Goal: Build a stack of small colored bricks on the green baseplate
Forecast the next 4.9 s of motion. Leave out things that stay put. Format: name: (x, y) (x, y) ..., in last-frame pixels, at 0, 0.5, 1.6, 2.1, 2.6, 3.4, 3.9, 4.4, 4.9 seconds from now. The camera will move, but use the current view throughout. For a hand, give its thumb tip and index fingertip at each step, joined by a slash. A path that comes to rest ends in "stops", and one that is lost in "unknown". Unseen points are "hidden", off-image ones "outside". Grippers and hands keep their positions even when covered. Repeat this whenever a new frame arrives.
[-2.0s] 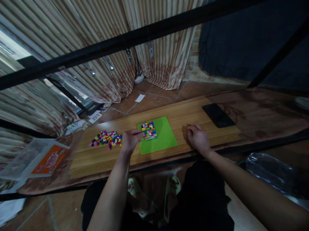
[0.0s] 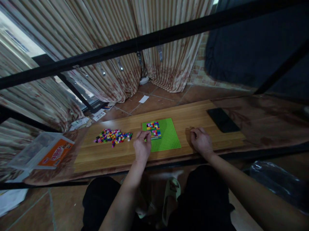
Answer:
small toy brick: hidden hidden hidden hidden (144, 138) (151, 131) (152, 132) (151, 132) hidden
left hand: (149, 134)/(152, 134) (149, 134)/(151, 134) (146, 139)/(147, 133) (128, 141)/(130, 141) (144, 140)/(145, 139) (151, 133)/(152, 133) (151, 133)/(152, 133) (151, 133)/(152, 134) (151, 138)/(154, 135)

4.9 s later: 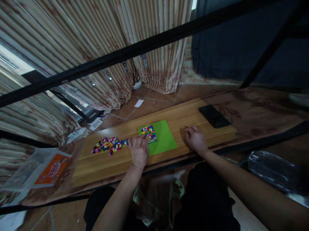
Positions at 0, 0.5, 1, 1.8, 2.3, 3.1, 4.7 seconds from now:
left hand: (147, 142)/(150, 139) (124, 146)/(124, 145) (128, 146)/(129, 145) (147, 139)/(148, 138) (149, 138)/(150, 136) (148, 138)/(150, 137) (119, 150)/(122, 145)

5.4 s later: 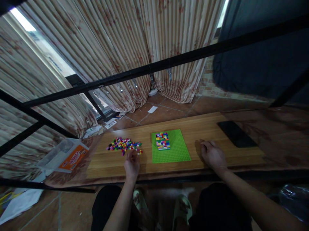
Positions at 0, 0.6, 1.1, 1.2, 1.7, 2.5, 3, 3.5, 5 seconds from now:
small purple brick: hidden (142, 149) (162, 145) (164, 143) (164, 142) (164, 142) hidden hidden hidden
left hand: (136, 157)/(136, 151) (143, 152)/(143, 150) (162, 149)/(163, 145) (163, 147)/(164, 143) (163, 145)/(163, 143) (163, 146)/(165, 142) (161, 148)/(166, 143) (155, 147)/(158, 141) (164, 145)/(166, 144)

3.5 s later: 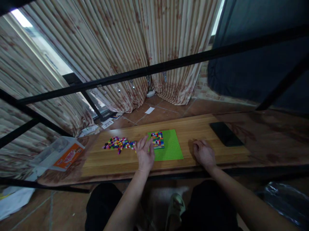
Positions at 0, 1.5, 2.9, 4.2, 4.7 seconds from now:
left hand: (150, 145)/(153, 140) (158, 143)/(160, 142) (156, 150)/(161, 142) (134, 153)/(136, 149) (157, 144)/(159, 142)

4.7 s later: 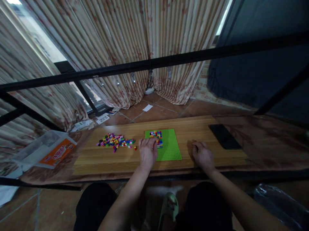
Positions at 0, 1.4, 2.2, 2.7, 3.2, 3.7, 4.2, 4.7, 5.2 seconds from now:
small toy brick: hidden hidden hidden hidden hidden hidden (146, 145) (160, 139) (160, 138)
left hand: (155, 143)/(158, 141) (156, 141)/(158, 140) (158, 144)/(161, 143) (153, 144)/(157, 139) (127, 150)/(129, 148) (130, 149)/(132, 147) (146, 147)/(147, 145) (161, 142)/(162, 142) (160, 141)/(162, 141)

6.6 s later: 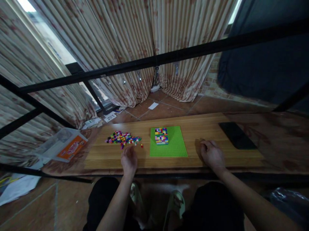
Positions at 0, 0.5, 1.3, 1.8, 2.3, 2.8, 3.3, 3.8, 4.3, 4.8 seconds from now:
small green brick: hidden hidden (159, 154) (167, 163) (170, 137) (167, 138) stops
left hand: (133, 151)/(135, 147) (135, 145)/(137, 147) (160, 157)/(161, 157) (167, 166)/(169, 168) (147, 161)/(148, 162) (143, 163)/(143, 163) (142, 164)/(143, 164) (141, 165)/(142, 166) (140, 166)/(140, 167) (136, 164)/(138, 165)
right hand: (203, 145)/(200, 144) (203, 145)/(201, 144) (169, 159)/(168, 154) (167, 163)/(167, 162) (170, 139)/(170, 137) (166, 139)/(168, 139) (167, 140)/(166, 140) (166, 139)/(168, 137) (165, 135)/(168, 135) (165, 136)/(168, 137)

